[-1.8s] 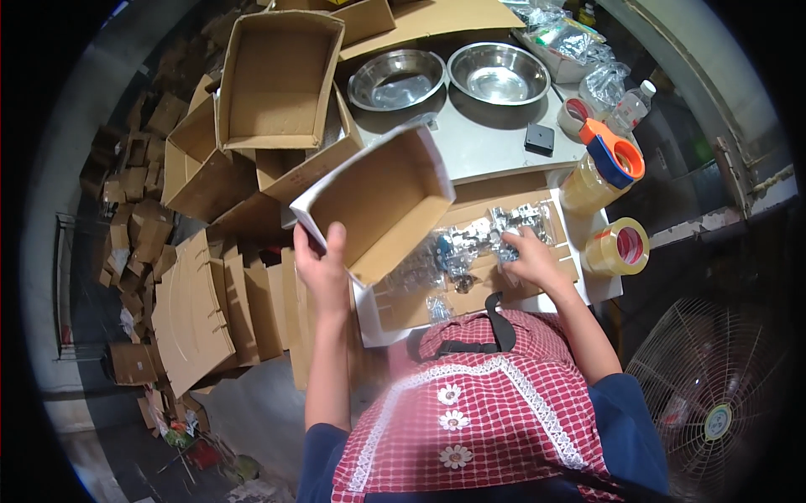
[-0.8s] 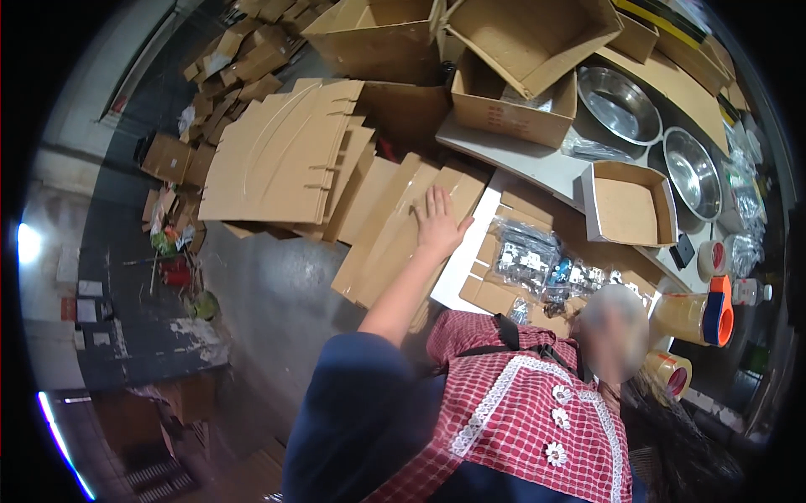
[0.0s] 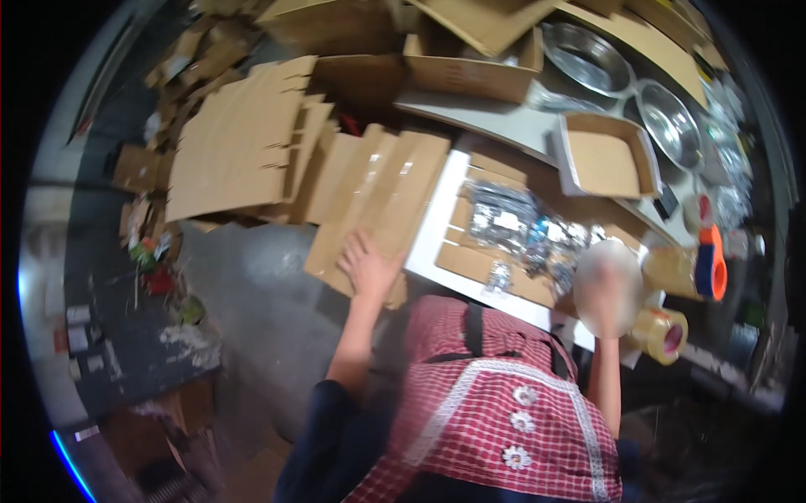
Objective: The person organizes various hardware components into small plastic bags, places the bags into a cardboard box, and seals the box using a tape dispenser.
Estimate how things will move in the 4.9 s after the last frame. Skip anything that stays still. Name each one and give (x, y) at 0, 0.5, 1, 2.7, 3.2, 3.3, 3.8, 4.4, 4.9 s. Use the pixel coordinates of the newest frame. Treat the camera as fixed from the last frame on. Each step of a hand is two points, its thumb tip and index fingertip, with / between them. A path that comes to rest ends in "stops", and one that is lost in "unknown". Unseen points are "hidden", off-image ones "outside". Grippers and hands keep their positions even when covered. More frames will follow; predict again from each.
long cardboard box: (535, 236) (535, 236) (535, 236) (535, 236) (535, 236) (535, 236) (535, 236) (539, 239) (530, 269)
small bag of wooden dowels: hidden hidden hidden (634, 295) (639, 287) (643, 278) (626, 265) (602, 305) (602, 305)
left hand: (400, 253)/(361, 229) (496, 292)/(512, 267) (494, 283)/(503, 261) (570, 212)/(573, 208) (556, 266)/(571, 250) (555, 270)/(570, 248) (534, 278)/(553, 247) (480, 274)/(492, 259) (472, 295)/(472, 290)
right hand: (590, 279)/(597, 259) (597, 266)/(607, 233) (610, 273)/(616, 246) (600, 284)/(610, 277) (617, 285)/(617, 282) (622, 281)/(621, 279) (599, 264)/(612, 247) (566, 309)/(568, 292) (557, 329)/(563, 329)

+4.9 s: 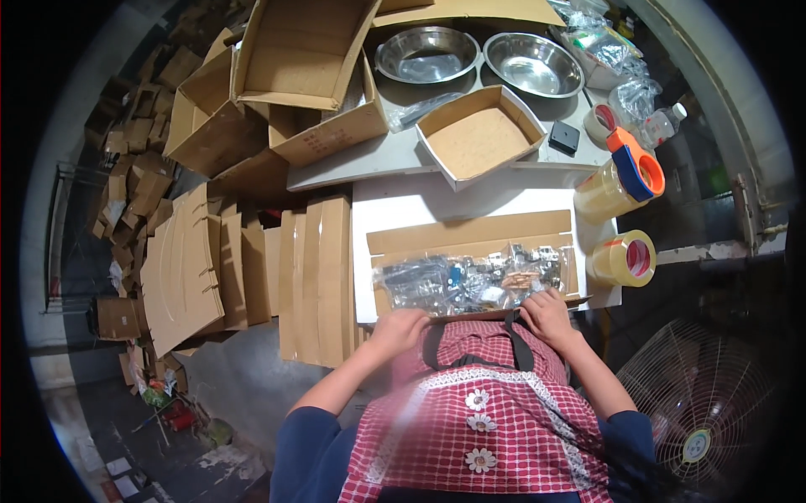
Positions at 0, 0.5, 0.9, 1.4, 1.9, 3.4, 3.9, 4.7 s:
clear bag of dark hardware: (491, 296) (491, 296) (491, 296) (491, 296) (491, 296) (491, 296) (491, 296) (471, 276)
small bag of wooden dowels: (519, 279) (519, 279) (519, 279) (519, 279) (517, 269) hidden hidden (430, 275)
left hand: (425, 319)/(424, 315) (424, 241)/(423, 224) (425, 223)/(421, 221) (425, 314)/(425, 246) (446, 312)/(429, 235) (457, 298)/(430, 225) (440, 288)/(422, 226) (419, 249)/(404, 215)
right hand: (520, 311)/(526, 308) (510, 287)/(515, 263) (506, 286)/(501, 264) (502, 309)/(500, 288) (528, 268)/(532, 252) (547, 252)/(538, 243) (552, 255)/(545, 241) (495, 301)/(490, 280)

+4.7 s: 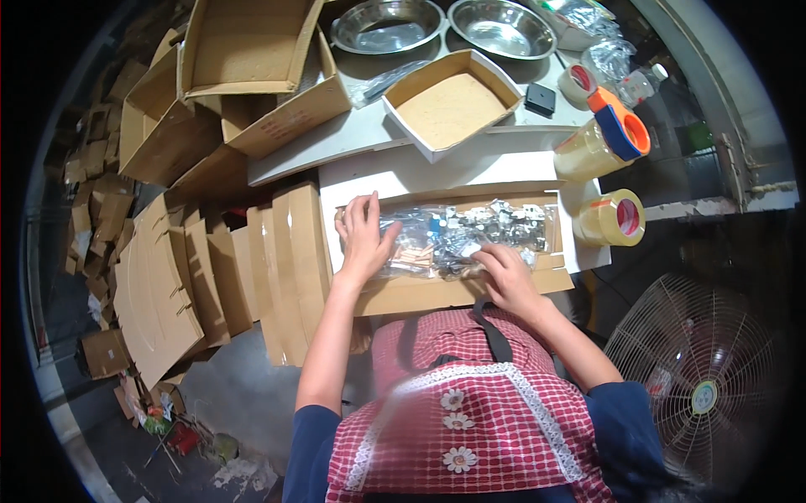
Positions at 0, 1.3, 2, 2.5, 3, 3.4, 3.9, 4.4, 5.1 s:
long cardboard box: (453, 249) (457, 248) (458, 244) (460, 246) (459, 246) (460, 242) (457, 230) stops
left hand: (399, 228)/(378, 194) (421, 244)/(403, 204) (424, 242)/(405, 201) (421, 307)/(420, 225) (412, 312)/(426, 240) (415, 274)/(422, 228) (430, 246)/(412, 195) (440, 250)/(413, 191) (439, 257)/(415, 197)
right hand: (486, 274)/(479, 253) (497, 300)/(493, 291) (481, 250)/(484, 236) (536, 253)/(533, 239) (508, 257)/(508, 253) (501, 283)/(495, 262) (474, 259)/(450, 228) (456, 255)/(450, 234) (446, 235)/(445, 216)

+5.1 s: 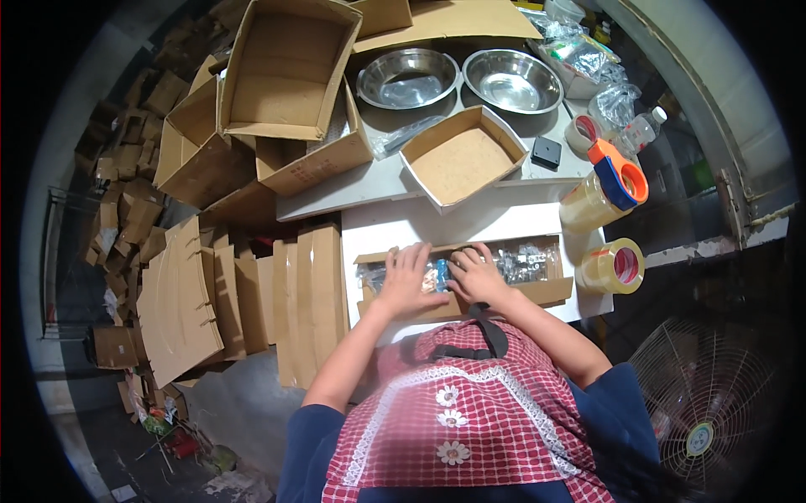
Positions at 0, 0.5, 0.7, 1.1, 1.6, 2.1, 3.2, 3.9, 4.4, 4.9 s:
orange and blue tape dispenser: (618, 175) (618, 175) (618, 175) (618, 175) (618, 175) (618, 175) (600, 175) (468, 255) (472, 281) (480, 320)
left hand: (446, 301)/(426, 246) (446, 305)/(430, 252) (434, 321)/(433, 269) (438, 303)/(433, 249) (450, 311)/(428, 261) (449, 315)/(451, 276) (446, 315)/(450, 281) (454, 315)/(455, 283) (456, 313)/(458, 277) (472, 308)/(485, 270)
right hand: (453, 282)/(453, 264) (490, 307)/(477, 249) (491, 312)/(470, 257) (484, 295)/(463, 242) (466, 311)/(454, 261) (487, 300)/(488, 244) (606, 210)/(604, 178) (459, 235)/(474, 230) (473, 275)/(481, 264) (481, 336)/(490, 307)

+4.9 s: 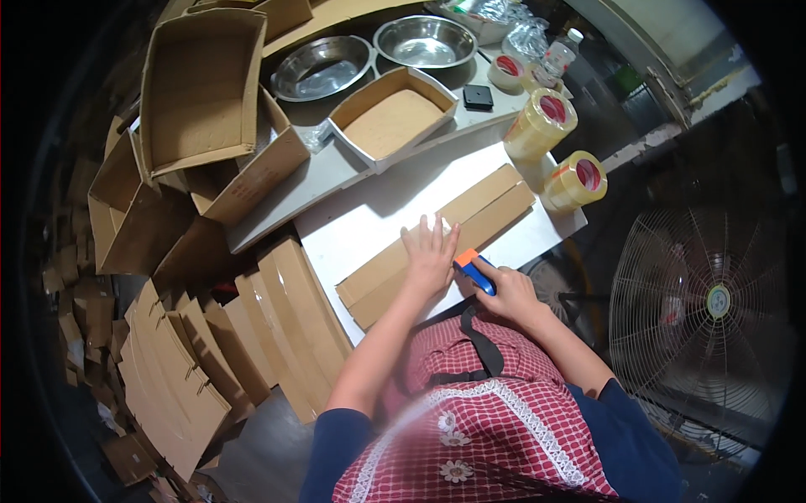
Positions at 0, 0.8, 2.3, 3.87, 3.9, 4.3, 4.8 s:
long cardboard box: (436, 245) (437, 244) (437, 280) (455, 278) (455, 279) (457, 277) (460, 283)
orange and blue tape dispenser: (476, 272) (555, 186) (563, 103) stops
left hand: (456, 269)/(457, 227) (460, 264)/(444, 214) (382, 332)/(387, 333) (406, 327)/(402, 330) (406, 327)/(403, 330) (409, 325)/(407, 327) (415, 322)/(409, 335)
right hand: (479, 290)/(477, 259) (551, 198)/(551, 173) (373, 309)/(353, 309) (401, 322)/(393, 321) (400, 322)/(391, 322) (393, 312)/(383, 305) (388, 317)/(386, 309)

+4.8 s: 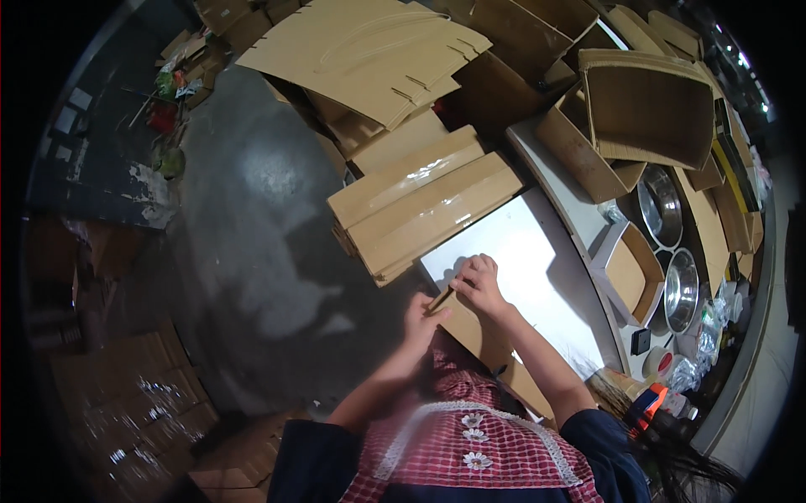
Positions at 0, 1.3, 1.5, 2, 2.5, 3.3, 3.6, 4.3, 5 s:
long cardboard box: (494, 350) (498, 345) (504, 342) (506, 340) stops
orange and blue tape dispenser: (647, 405) (647, 405) (647, 405) (652, 395) (476, 352) (449, 334) (467, 339) (480, 334) (472, 337)
left hand: (447, 310)/(434, 305) (419, 288)/(414, 286) (424, 284)/(419, 282) (432, 287)/(427, 284) (428, 311)/(423, 311) (423, 315)/(432, 320) (419, 317)/(421, 322) (432, 307)/(433, 308) (438, 335)/(436, 296)
right hand: (453, 285)/(459, 282) (620, 317)/(643, 309) (654, 352)/(666, 351) (635, 402)/(640, 408) (494, 361)/(495, 344) (470, 334)/(471, 331) (484, 339)/(493, 337) (491, 334)/(505, 334) (487, 342)/(483, 319)

